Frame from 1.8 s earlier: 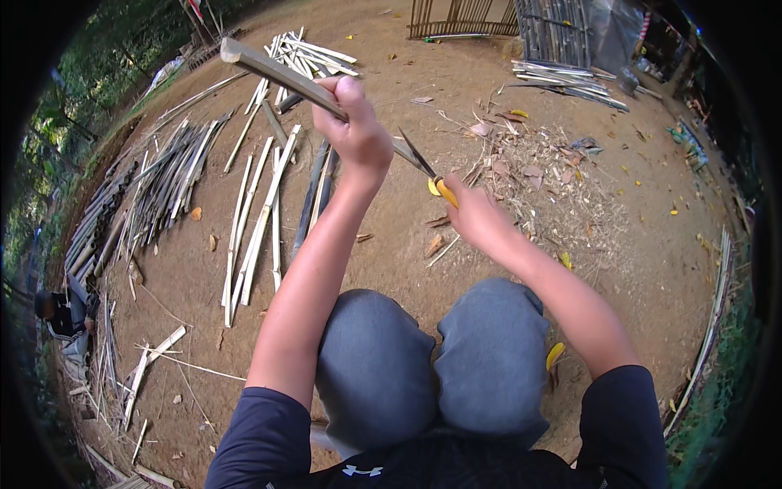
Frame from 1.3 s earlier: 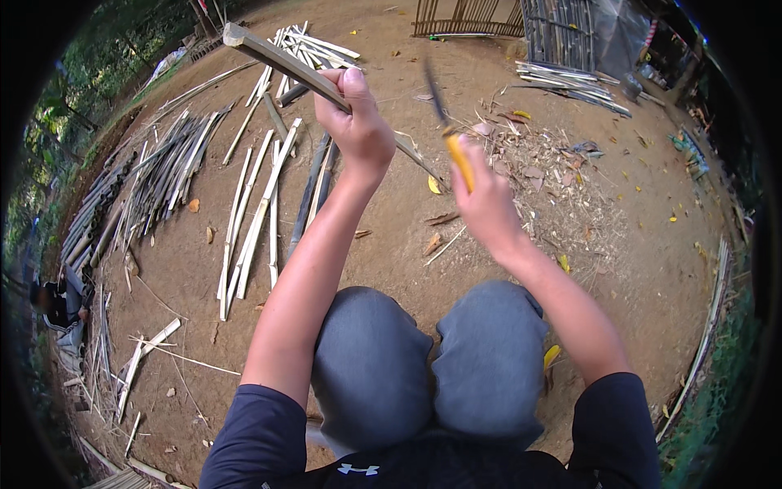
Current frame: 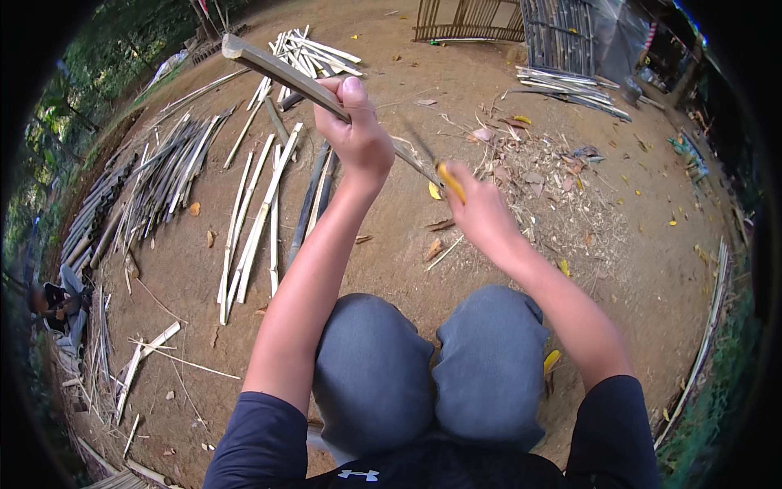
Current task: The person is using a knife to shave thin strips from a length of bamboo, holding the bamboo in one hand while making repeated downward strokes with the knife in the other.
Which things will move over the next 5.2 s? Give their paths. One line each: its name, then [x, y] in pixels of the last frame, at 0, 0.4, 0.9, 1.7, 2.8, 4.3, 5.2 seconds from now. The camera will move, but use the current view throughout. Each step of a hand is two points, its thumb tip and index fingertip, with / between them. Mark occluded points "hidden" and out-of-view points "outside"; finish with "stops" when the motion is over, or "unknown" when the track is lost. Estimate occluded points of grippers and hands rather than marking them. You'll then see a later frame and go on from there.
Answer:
long bamboo strip: [330, 105] [329, 98] [329, 94] [333, 95] [347, 100] [316, 85] [319, 68]
knife with yellow handle: [437, 164] [438, 151] [448, 124] [435, 173] [459, 165] [424, 142] [447, 137]
left hand: [349, 80]/[352, 95] [344, 75]/[348, 91] [343, 65]/[348, 84] [344, 67]/[350, 87] [376, 88]/[381, 88] [300, 51]/[309, 64] [327, 44]/[340, 59]
right hand: [453, 189]/[450, 170] [451, 188]/[449, 168] [456, 178]/[455, 156] [455, 201]/[455, 178] [470, 186]/[474, 186] [433, 163]/[438, 166] [442, 166]/[443, 174]

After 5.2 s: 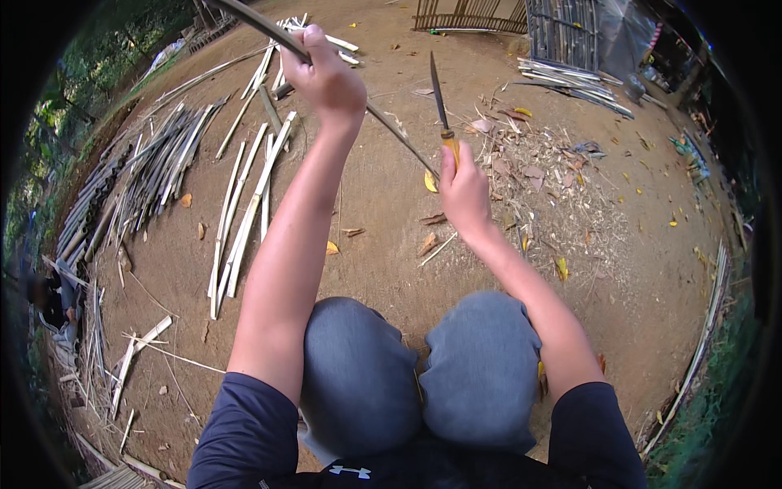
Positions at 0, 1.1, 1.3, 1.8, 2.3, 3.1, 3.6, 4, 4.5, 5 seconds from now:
long bamboo strip: [304, 54] [327, 57] [337, 55] [326, 56] [325, 59] [321, 54] [383, 111] [383, 118] [389, 123] [370, 74]
knife with yellow handle: [445, 128] [450, 143] [435, 162] [436, 160] [459, 133] [435, 158] [427, 157] [430, 159] [434, 161] [435, 152]
left hand: [312, 28]/[327, 44] [331, 26]/[345, 45] [335, 25]/[344, 45] [328, 24]/[343, 45] [328, 25]/[344, 46] [322, 29]/[340, 48] [319, 25]/[331, 44] [303, 21]/[319, 43] [321, 18]/[334, 35] [331, 2]/[320, 5]
right hand: [438, 160]/[440, 168] [449, 165]/[453, 174] [442, 171]/[450, 178] [439, 172]/[446, 179] [444, 167]/[446, 175] [440, 167]/[449, 176] [445, 160]/[449, 160] [441, 167]/[451, 171] [439, 170]/[449, 176] [442, 171]/[453, 178]

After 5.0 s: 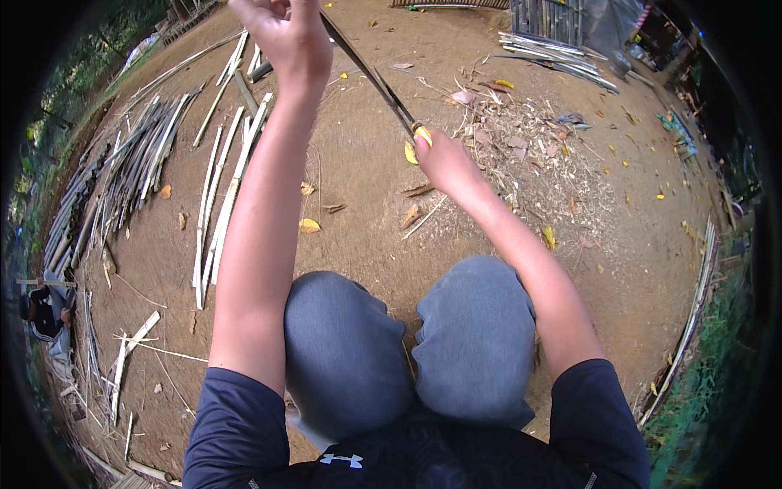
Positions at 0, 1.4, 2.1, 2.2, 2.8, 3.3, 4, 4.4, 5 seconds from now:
long bamboo strip: [340, 42] [346, 84] [355, 82] [338, 83] [342, 74] [340, 78] [261, 27] [266, 25] [260, 34]
knife with yellow handle: [412, 121] [400, 119] [405, 124] [396, 108] [398, 121] [398, 122] [398, 120] [402, 120] [396, 128]
left hand: outside outside outside [274, 1]/outside [276, 2]/outside [274, 3]/[283, 2] [275, 7]/[282, 17] stops
right hand: [420, 140]/[432, 147] [413, 123]/[427, 125] [413, 141]/[429, 144] [405, 126]/[420, 131] [405, 139]/[418, 147] [406, 132]/[421, 135] [408, 135]/[421, 142] [407, 131]/[421, 137] [407, 147]/[422, 148]

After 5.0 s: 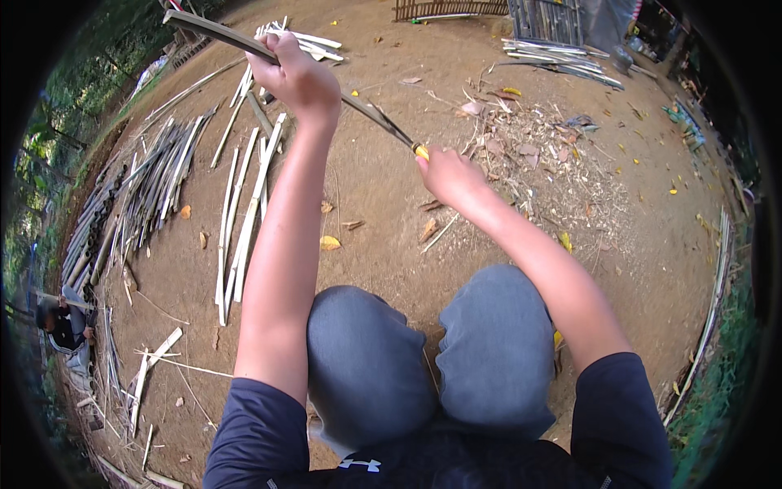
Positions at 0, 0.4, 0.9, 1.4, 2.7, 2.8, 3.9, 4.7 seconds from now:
long bamboo strip: [272, 57] [265, 55] [266, 57] [283, 53] [278, 50] [297, 42] [266, 53] [261, 55]
knife with yellow handle: [411, 142] [411, 137] [410, 105] [421, 111] [421, 105] [426, 135] [419, 119] [426, 93]
left hand: [285, 34]/[286, 42] [279, 34]/[281, 42] [279, 31]/[282, 39] [295, 27]/[295, 34] [296, 26]/[299, 31] [304, 23]/[304, 29] [278, 33]/[282, 40] [272, 38]/[279, 44]
right hand: [422, 161]/[437, 160] [420, 150]/[434, 156] [416, 141]/[428, 146] [427, 136]/[437, 144] [422, 142]/[436, 144] [429, 147]/[443, 148] [428, 139]/[438, 154] [420, 130]/[429, 143]

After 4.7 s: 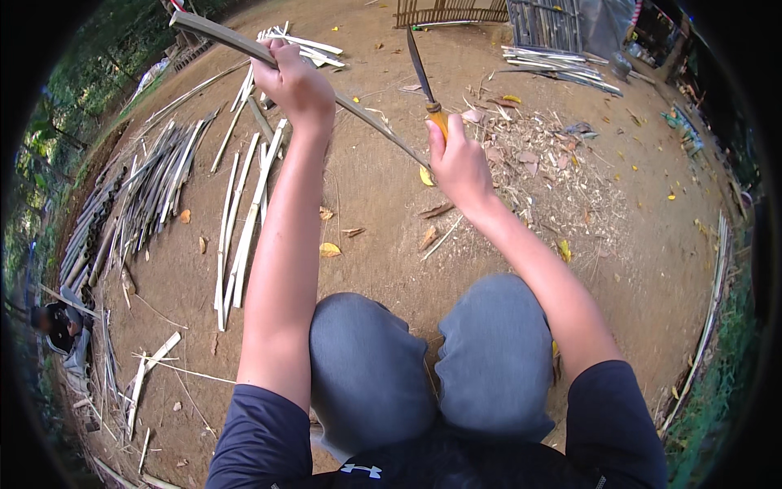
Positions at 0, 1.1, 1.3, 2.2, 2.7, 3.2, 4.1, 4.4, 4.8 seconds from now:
long bamboo strip: [272, 61] [299, 60] [293, 56] [295, 60] [319, 55] [317, 59] [317, 58] [318, 56] [323, 60]
knife with yellow handle: [433, 104] [421, 152] [431, 104] [421, 111] [427, 146] [431, 122] [471, 97] [469, 96] [458, 115]
left hand: [284, 44]/[291, 51] [314, 34]/[314, 40] [308, 37]/[308, 43] [309, 41]/[311, 46] [333, 43]/[329, 43] [329, 45]/[323, 46] [331, 42]/[328, 44] [329, 42]/[324, 45] [326, 36]/[331, 43]
right hand: [426, 141]/[434, 153] [434, 164]/[448, 166] [431, 148]/[445, 153] [430, 142]/[441, 150] [439, 161]/[455, 161] [432, 145]/[446, 152] [456, 135]/[461, 140] [451, 136]/[457, 151] [464, 137]/[474, 153]

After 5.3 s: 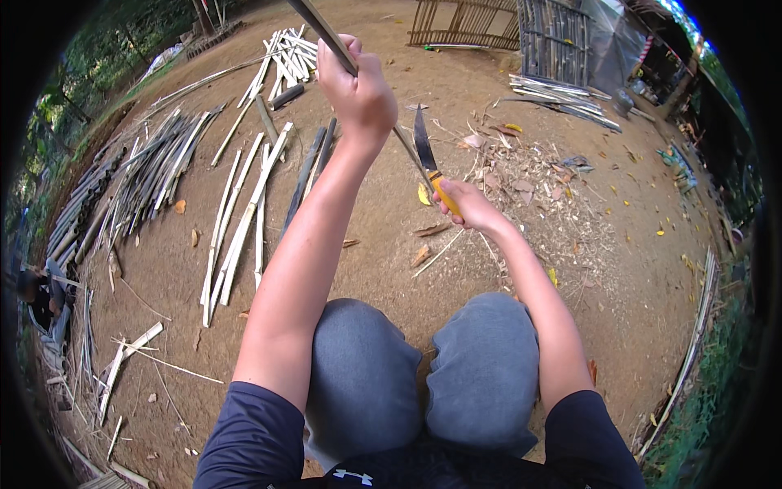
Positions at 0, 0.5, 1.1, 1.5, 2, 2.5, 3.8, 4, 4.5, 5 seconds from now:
long bamboo strip: [352, 68] [354, 69] [347, 67] [347, 68] [333, 66] [336, 66] [337, 74] [345, 77] [356, 73] [379, 76]
knife with yellow handle: [431, 169] [437, 171] [440, 170] [453, 158] [436, 163] [432, 166] [436, 159] [440, 142] [436, 129] [439, 171]
left hand: [363, 56]/[358, 58] [362, 52]/[358, 52] [350, 40]/[360, 50] [351, 38]/[361, 49] [344, 47]/[347, 48] [345, 51]/[341, 42] [353, 59]/[344, 55] [360, 59]/[350, 58] [372, 56]/[362, 58] [392, 61]/[384, 59]
right hand: [441, 179]/[437, 200] [448, 178]/[444, 201] [452, 178]/[445, 198] [450, 170]/[451, 179] [433, 189]/[440, 192] [434, 198]/[442, 196] [440, 170]/[448, 189] [447, 152]/[455, 173] [438, 156]/[447, 173] [450, 192]/[457, 192]

